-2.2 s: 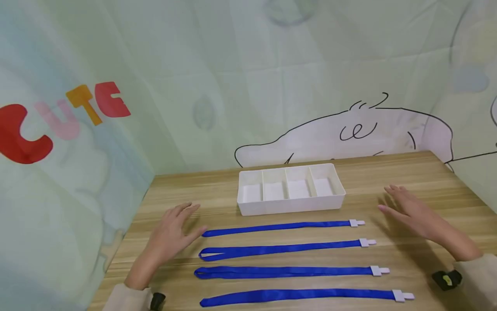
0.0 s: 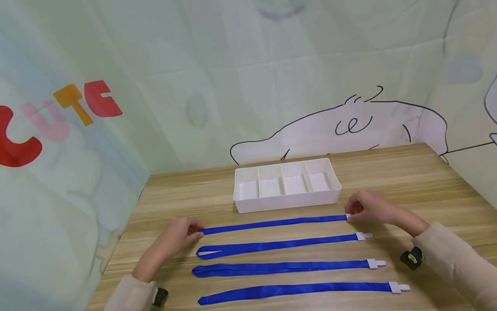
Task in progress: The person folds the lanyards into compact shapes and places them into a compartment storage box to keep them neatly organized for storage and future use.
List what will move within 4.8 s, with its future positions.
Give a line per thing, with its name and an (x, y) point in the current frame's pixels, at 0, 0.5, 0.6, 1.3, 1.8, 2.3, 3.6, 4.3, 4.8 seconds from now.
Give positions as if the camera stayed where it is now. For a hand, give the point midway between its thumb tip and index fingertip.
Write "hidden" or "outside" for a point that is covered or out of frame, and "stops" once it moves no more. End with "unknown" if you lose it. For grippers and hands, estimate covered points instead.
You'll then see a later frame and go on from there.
left hand: (195, 231) (194, 230) (193, 230) (192, 231) (194, 230) (194, 227) (190, 224) (190, 212) (199, 204)
right hand: (335, 217) (335, 217) (335, 216) (336, 216) (337, 216) (337, 217) (338, 214) (338, 205) (332, 202)

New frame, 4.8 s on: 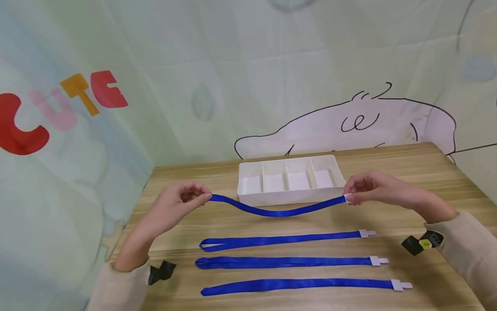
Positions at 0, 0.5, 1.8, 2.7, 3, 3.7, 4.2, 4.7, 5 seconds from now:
blue lanyard with white clip: (280, 213) (284, 217) (283, 207) (287, 199) (290, 199) (289, 201) (292, 203) (290, 200) (292, 196)
left hand: (203, 197) (225, 188) (267, 186) (278, 183) (278, 183) (277, 184) (280, 184) (281, 187) (282, 198)
right hand: (336, 198) (327, 195) (283, 187) (280, 180) (281, 181) (279, 184) (282, 182) (290, 177) (292, 172)

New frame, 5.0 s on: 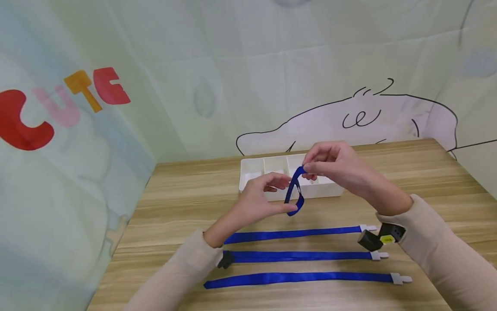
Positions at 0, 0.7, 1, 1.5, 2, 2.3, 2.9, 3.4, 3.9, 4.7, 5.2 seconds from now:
blue lanyard with white clip: (294, 191) (300, 178) (305, 177) (306, 178) (302, 179) (300, 180) (301, 181) (298, 181) (297, 180) stops
left hand: (284, 193) (275, 197) (267, 195) (256, 187) (250, 188) (248, 189) (247, 186) (244, 184) (243, 182) stops
right hand: (294, 167) (313, 157) (330, 157) (341, 165) (338, 170) (336, 171) (334, 173) (330, 176) (327, 175) (321, 179) (323, 179)

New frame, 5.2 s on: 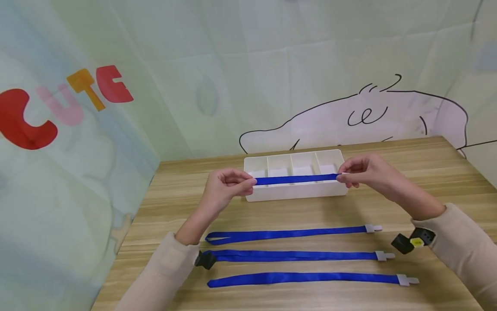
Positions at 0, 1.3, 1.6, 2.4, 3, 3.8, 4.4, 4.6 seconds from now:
blue lanyard with white clip: (297, 179) (298, 183) (300, 183) (301, 182) (300, 172) (300, 165) (291, 169) (292, 169)
left hand: (244, 180) (255, 181) (263, 182) (282, 181) (288, 176) (288, 174) (286, 177) (285, 177)
right hand: (327, 178) (318, 186) (315, 186) (299, 184) (292, 179) (292, 176) (289, 181) (289, 182)

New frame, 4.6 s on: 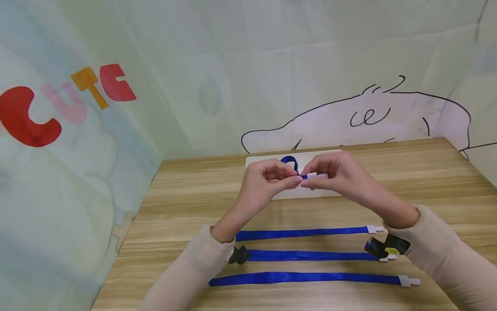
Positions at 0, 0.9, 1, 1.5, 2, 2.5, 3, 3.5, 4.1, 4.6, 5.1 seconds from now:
left hand: (289, 177) (275, 170) (274, 170) (268, 168) (268, 169) (269, 169) (270, 169) (270, 168) (278, 170) (280, 169) (283, 170)
right hand: (292, 181) (302, 176) (304, 176) (308, 173) (311, 168) (311, 168) (310, 168) (307, 167) (305, 167) (300, 169) (295, 170)

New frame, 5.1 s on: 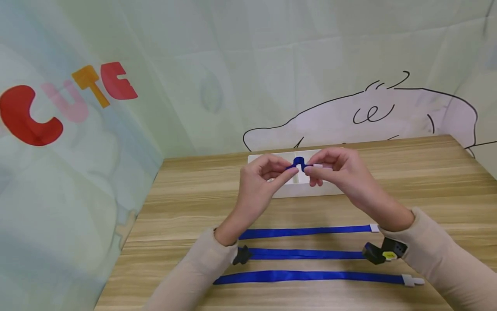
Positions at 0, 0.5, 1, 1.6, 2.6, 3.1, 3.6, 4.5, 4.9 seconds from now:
blue lanyard with white clip: (300, 162) (303, 161) (304, 160) (303, 160) (302, 162) (303, 175) (304, 177) (305, 160) (304, 160)
left hand: (284, 168) (287, 168) (289, 167) (288, 170) (287, 165) (292, 171) (293, 178) (291, 164) (291, 163)
right hand: (296, 168) (293, 169) (295, 168) (295, 170) (295, 173) (295, 180) (296, 182) (295, 160) (295, 155)

